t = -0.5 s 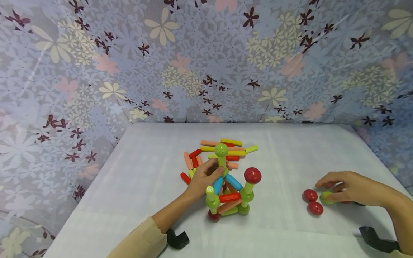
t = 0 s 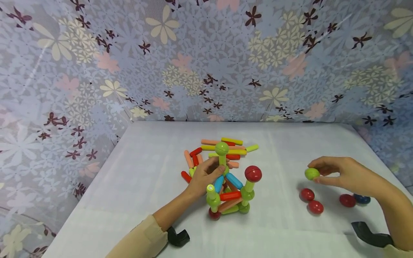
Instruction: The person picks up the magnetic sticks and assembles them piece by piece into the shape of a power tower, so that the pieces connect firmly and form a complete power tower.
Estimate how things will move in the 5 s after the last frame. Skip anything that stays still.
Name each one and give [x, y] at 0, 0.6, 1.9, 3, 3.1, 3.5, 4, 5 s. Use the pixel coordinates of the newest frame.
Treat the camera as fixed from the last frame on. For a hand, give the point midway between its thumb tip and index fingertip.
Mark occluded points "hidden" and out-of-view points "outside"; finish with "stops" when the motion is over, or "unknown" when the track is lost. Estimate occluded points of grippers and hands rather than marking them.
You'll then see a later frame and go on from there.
green magnetic ball: [312, 173] [224, 167] [210, 178] stops
long peach magnetic stick: [233, 165] [233, 165] [233, 165] [243, 163] [244, 159] [238, 169] [236, 171] [235, 170]
right hand: [313, 173] [230, 170] [252, 141] [248, 168] [248, 164] [243, 170] [239, 169] [252, 188]

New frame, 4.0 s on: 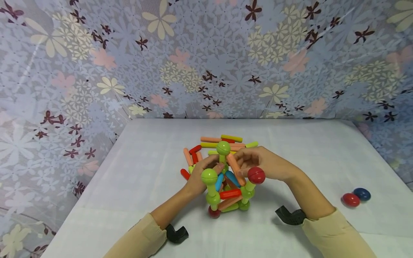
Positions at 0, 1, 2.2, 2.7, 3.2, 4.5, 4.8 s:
green magnetic ball: [209, 176] [209, 176] [249, 183] [246, 181] [245, 179] stops
long peach magnetic stick: [236, 169] [235, 168] [224, 169] [217, 172] [215, 173] stops
long yellow magnetic stick: hidden hidden hidden hidden [236, 153] [232, 160] [230, 162]
right hand: [239, 167] [252, 186] [237, 169] [238, 161] [247, 160] [237, 162] [235, 166]

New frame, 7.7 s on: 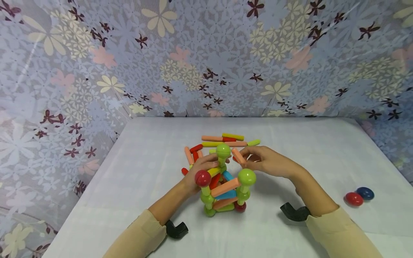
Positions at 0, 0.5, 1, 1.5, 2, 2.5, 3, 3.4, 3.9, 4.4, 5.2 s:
magnetic stick and ball tower: [224, 186] [224, 186] [225, 186] [227, 182] stops
green magnetic ball: [223, 151] [221, 148] [222, 149] [217, 147] [216, 148] [208, 148] [208, 148] [208, 148] [215, 150] [215, 150] [208, 167]
long peach magnetic stick: [225, 188] [225, 188] [225, 188] [229, 184] [228, 184] [237, 172] [237, 172] [237, 172] [242, 175] [241, 178] [237, 163]
long yellow magnetic stick: [214, 172] [214, 172] [214, 172] [214, 171] [213, 170] [215, 171] [215, 171] [215, 171] [219, 172] [219, 172] [226, 181]
long peach magnetic stick: [239, 158] [231, 167] [231, 167] [229, 163] [228, 163] [226, 158] [226, 158] [226, 158] [230, 160] [227, 160] [223, 165]
short red magnetic stick: [238, 159] [238, 159] [238, 159] [238, 159] [238, 159] [245, 162] [250, 163] [256, 150] [239, 142] [234, 151] [221, 155]
left hand: [228, 159] [227, 159] [227, 159] [224, 156] [221, 154] [216, 147] [217, 151] [217, 153] [223, 157] stops
right hand: [245, 162] [237, 170] [237, 172] [236, 166] [247, 181] [252, 156] [249, 168] [253, 148] [248, 142] [238, 152] [244, 166]

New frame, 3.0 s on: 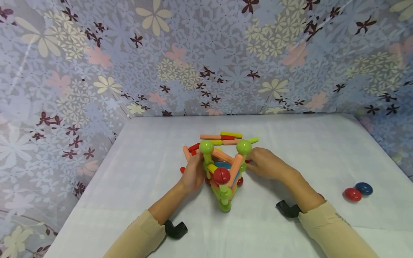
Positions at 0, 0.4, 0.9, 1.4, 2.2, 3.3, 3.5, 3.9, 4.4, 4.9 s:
green magnetic ball: [206, 147] [206, 147] [212, 149] [212, 149] [206, 165] [207, 174] [207, 174] [207, 174] [206, 174] [238, 179]
long peach magnetic stick: [235, 171] [235, 171] [240, 173] [239, 176] [235, 161] [230, 161] [230, 161] [230, 163] [228, 163] hidden
long yellow magnetic stick: [212, 169] [212, 169] [217, 171] [217, 171] [224, 180] [226, 182] [226, 182] [226, 182] [226, 181] [237, 163]
short red magnetic stick: [248, 161] [254, 147] [236, 140] [231, 149] [218, 153] [214, 158] [214, 158] [215, 158] [214, 158] [220, 168]
short lime green magnetic stick: [254, 140] [254, 140] [254, 140] [254, 140] [254, 140] [250, 150] [244, 152] [232, 158] [230, 156] [220, 152]
left hand: [214, 149] [215, 151] [221, 156] [221, 156] [221, 157] [223, 157] [223, 157] [223, 156] [223, 157] [217, 158]
right hand: [247, 166] [251, 146] [244, 140] [235, 150] [242, 164] [253, 151] [246, 150] [240, 152] [241, 159] [244, 157]

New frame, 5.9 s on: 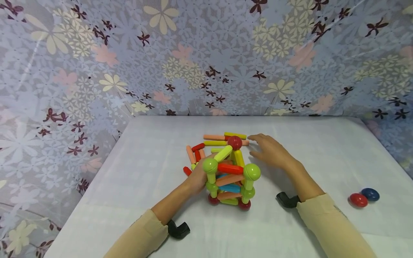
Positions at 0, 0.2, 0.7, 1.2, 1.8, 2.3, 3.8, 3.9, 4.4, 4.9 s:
green magnetic ball: [252, 172] [252, 172] [252, 173] [252, 172] [252, 172] [252, 172] [259, 169] stops
short red magnetic stick: hidden hidden hidden hidden [249, 133] [249, 153] stops
short lime green magnetic stick: hidden hidden hidden hidden hidden hidden hidden [199, 166] [206, 172] hidden
left hand: [229, 157] [229, 157] [230, 158] [229, 158] [229, 157] [229, 158] [220, 160] [214, 165] [216, 170] [219, 160]
right hand: [253, 146] [245, 142] [238, 145] [243, 146] [251, 132] [252, 145] [260, 177] [259, 177] [254, 175] [255, 176]

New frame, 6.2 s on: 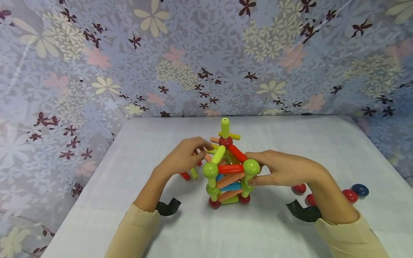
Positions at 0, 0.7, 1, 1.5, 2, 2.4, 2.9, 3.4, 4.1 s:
short lime green magnetic stick: [194, 173] [205, 155] [202, 147] [210, 157] [210, 158] [210, 158] [210, 158] [211, 162] hidden
short red magnetic stick: [185, 176] [185, 176] [185, 176] [185, 176] [185, 176] [188, 172] [206, 132] [250, 150] [253, 153]
left hand: [215, 151] [212, 158] [210, 147] [216, 159] [193, 167] [198, 173] [211, 128] [254, 152] [261, 150]

